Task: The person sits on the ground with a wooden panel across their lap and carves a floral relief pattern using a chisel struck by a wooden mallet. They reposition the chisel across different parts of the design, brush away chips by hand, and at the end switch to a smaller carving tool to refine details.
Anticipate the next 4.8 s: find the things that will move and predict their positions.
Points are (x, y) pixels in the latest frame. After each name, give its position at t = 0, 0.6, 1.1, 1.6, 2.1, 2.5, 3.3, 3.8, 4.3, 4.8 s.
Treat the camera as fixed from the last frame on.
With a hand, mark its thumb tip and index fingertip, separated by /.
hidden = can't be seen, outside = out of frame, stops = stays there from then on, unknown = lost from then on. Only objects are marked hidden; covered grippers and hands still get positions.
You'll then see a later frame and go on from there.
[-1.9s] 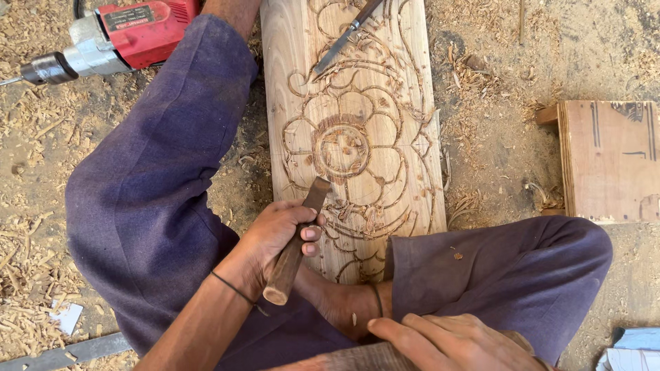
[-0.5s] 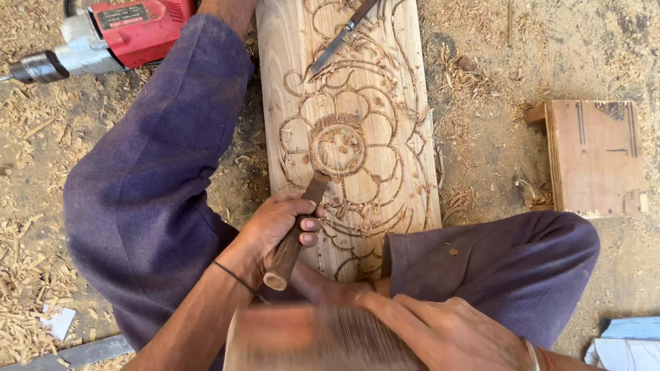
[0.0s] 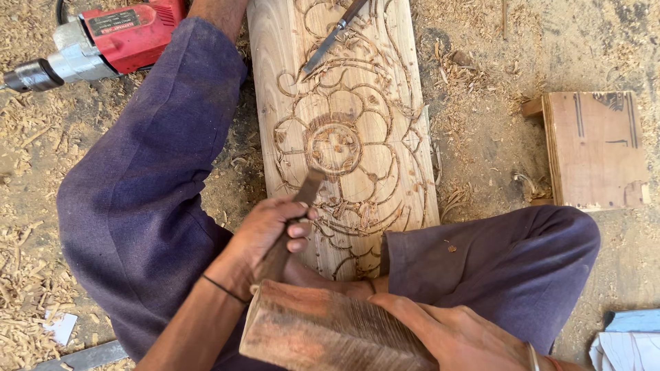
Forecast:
wide flat chisel with wooden handle: (287, 231) (293, 234) (319, 248) (312, 252) (315, 249) (315, 241) (303, 242) (298, 239) (313, 246) (336, 256)
wooden block mallet: (356, 332) (348, 344) (372, 345) (396, 362) (384, 354) (392, 326) (374, 353) (371, 328) (391, 336) (409, 357)
left hand: (298, 205)/(303, 202) (307, 205)/(307, 205) (324, 225)/(327, 225) (317, 221)/(321, 221) (320, 218)/(323, 219) (321, 210)/(322, 212) (312, 213)/(316, 216) (309, 210)/(313, 215) (315, 218)/(319, 222) (336, 225)/(337, 226)
right hand: (406, 360)/(379, 293) (400, 362)/(367, 292) outside/(388, 308) (432, 365)/(388, 315) (427, 360)/(387, 304) (432, 364)/(394, 279) (426, 353)/(387, 299) (415, 360)/(378, 282) (439, 362)/(400, 289) (470, 360)/(424, 311)

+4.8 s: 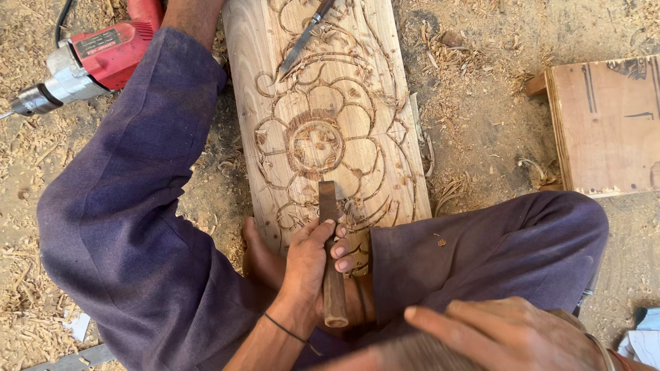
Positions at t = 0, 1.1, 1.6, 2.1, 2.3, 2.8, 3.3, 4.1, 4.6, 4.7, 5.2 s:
wide flat chisel with wooden handle: (332, 254) (338, 246) (336, 242) (335, 240) (334, 237) (385, 213) (403, 225) (398, 227) (395, 215) (395, 216) (393, 206)
wooden block mallet: (407, 357) (424, 329) (426, 322) (431, 323) (423, 320) (588, 257) (582, 272) (590, 306) (473, 275) (491, 273) (463, 279)
left hand: (331, 222)/(332, 224) (333, 215)/(338, 216) (332, 210)/(339, 211) (322, 211)/(340, 212) (321, 235)/(324, 209) (425, 239)/(431, 224) (436, 254)/(441, 239) (438, 257)/(436, 245) (428, 240)/(431, 226) (430, 235)/(431, 224) (431, 227)/(432, 213)
right hand: (472, 360)/(423, 309) (476, 358)/(430, 294) (467, 357)/(421, 272) (452, 355)/(425, 268) (450, 363)/(430, 267) (599, 330)/(547, 283) (568, 327)/(515, 300) (467, 343)/(467, 304) (444, 320)/(476, 270) (437, 323)/(476, 277) (436, 316)/(463, 280)

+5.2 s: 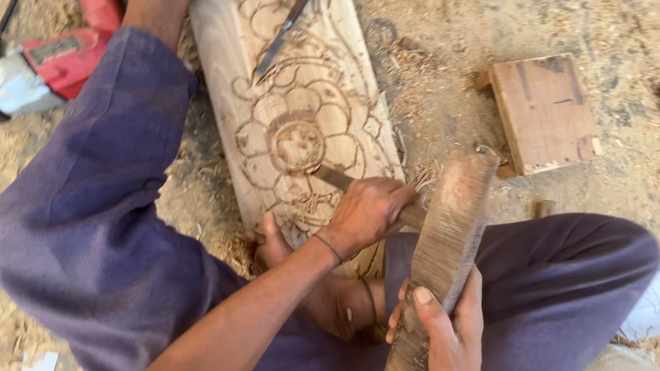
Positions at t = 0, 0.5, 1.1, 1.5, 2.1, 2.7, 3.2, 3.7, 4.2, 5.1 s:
wide flat chisel with wooden handle: (373, 198) (384, 202) (387, 203) (387, 191) (393, 200) (388, 202) (384, 200) (378, 191) (385, 199) (367, 203)
wooden block mallet: (445, 256) (504, 257) (482, 245) (546, 276) (525, 236) (520, 233) (492, 253) (455, 238) (498, 234) (482, 240)
left hand: (410, 213)/(410, 200) (422, 221)/(425, 206) (426, 214)/(424, 205) (425, 204)/(425, 191) (439, 212)/(436, 201) (437, 219)/(426, 208) (420, 214)/(423, 200) (412, 206)/(415, 189) (431, 216)/(421, 207) (410, 221)/(398, 213)
right hand: (427, 293)/(445, 257) (480, 301)/(488, 260) (453, 287)/(431, 247) (448, 302)/(457, 264) (490, 284)/(484, 255) (489, 283)/(465, 269) (448, 288)/(454, 250) (446, 292)/(461, 249) (474, 286)/(481, 247) (432, 301)/(449, 256)

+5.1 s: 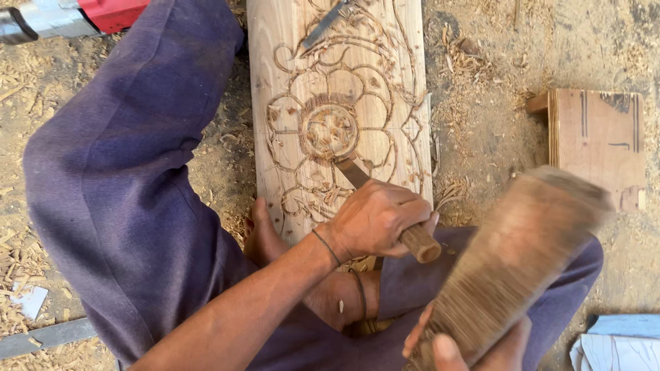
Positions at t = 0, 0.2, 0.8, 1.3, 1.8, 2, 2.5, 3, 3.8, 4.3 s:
wide flat chisel with wooden handle: (387, 207) (388, 206) (429, 200) (429, 196) (435, 187) (436, 187) (433, 183) (428, 174) (441, 169) (438, 173)
wooden block mallet: (500, 273) (502, 274) (532, 266) (523, 261) (567, 268) (576, 289) (525, 240) (516, 239) (561, 240) (558, 240)
left hand: (427, 235)/(417, 225) (430, 226)/(412, 220) (495, 219)/(469, 216) (496, 210)/(469, 207) (505, 195)/(480, 193) (507, 194)/(477, 193) (500, 185)/(473, 188) (489, 175)/(469, 177) (485, 185)/(498, 167) (479, 193)/(494, 171)
right hand: (433, 323)/(459, 280) (432, 326)/(460, 282) (515, 302)/(502, 267) (509, 301)/(500, 266) (554, 292)/(512, 271) (571, 299)/(508, 276) (513, 282)/(524, 243) (500, 279)/(529, 236) (556, 277)/(526, 246) (570, 285)/(527, 254)

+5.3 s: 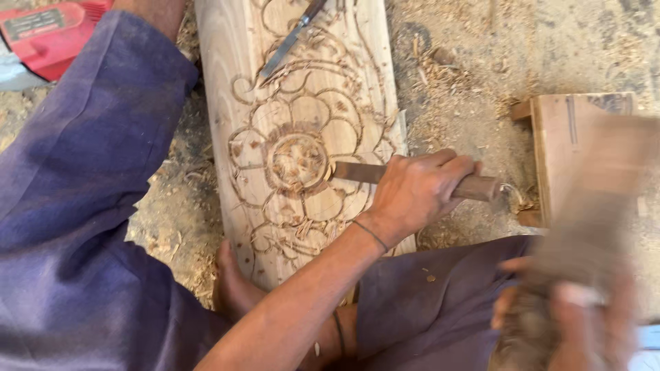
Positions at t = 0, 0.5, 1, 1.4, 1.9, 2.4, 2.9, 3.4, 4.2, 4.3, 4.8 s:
wide flat chisel with wooden handle: (416, 179) (411, 175) (422, 173) (424, 168) (422, 168) (420, 162) (414, 163) (421, 68) (396, 22) (394, 21) (401, 24)
wooden block mallet: (577, 242) (521, 238) (570, 235) (579, 230) (534, 223) (533, 222) (534, 234) (543, 222) (563, 100) (574, 94) (529, 16)
left hand: (474, 187)/(471, 171) (464, 185)/(463, 167) (476, 180)/(479, 170) (484, 179)/(477, 162) (481, 179)/(478, 161) (473, 165)/(475, 153) (461, 170)/(454, 165) (454, 55)/(452, 50) (420, 12)/(404, 23) (418, 14)/(407, 19) (421, 24)/(406, 22)
right hand: (532, 280)/(563, 227) (527, 261)/(562, 205) (569, 265)/(580, 217) (584, 262)/(637, 209) (542, 248)/(576, 194) (549, 239)/(571, 190) (547, 246)/(545, 206) (567, 238)/(521, 214) (538, 122)/(545, 105) (537, 63)/(559, 38) (508, 35)/(530, 17)

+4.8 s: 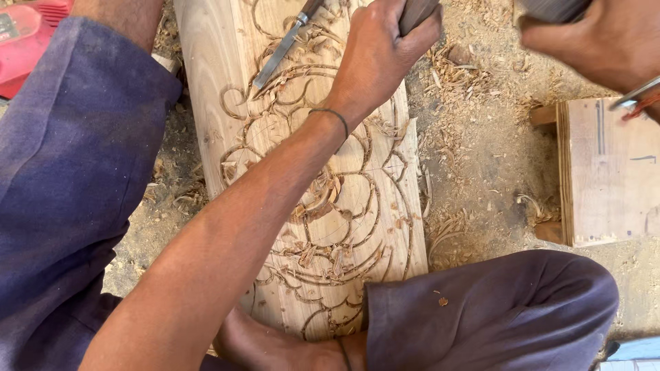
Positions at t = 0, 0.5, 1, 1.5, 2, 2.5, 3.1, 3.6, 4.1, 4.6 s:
wide flat chisel with wooden handle: (412, 19) (406, 24) (369, 68) (385, 71) (420, 48) (418, 61) (395, 79) (423, 83) (430, 86) (422, 87)
wooden block mallet: (557, 8) (534, 28) (553, 50) (582, 61) (541, 48) (574, 59) (564, 98) (617, 80) (565, 75) (537, 84)
left hand: (435, 19)/(418, 16) (427, 26)/(413, 21) (418, 28)/(402, 41) (434, 24)/(431, 30) (445, 50)/(438, 55) (449, 65)/(445, 66) (452, 47)/(435, 62) (475, 75)/(461, 85) (471, 88)/(462, 93) (460, 95)/(452, 93)
right hand: (533, 30)/(557, 8) (519, 41)/(547, 13) (522, 79)/(576, 12) (544, 72)/(571, 46) (551, 61)/(571, 63) (533, 88)/(573, 48) (527, 135)/(597, 53) (537, 112)/(609, 42) (535, 114)/(595, 21) (528, 130)/(587, 50)

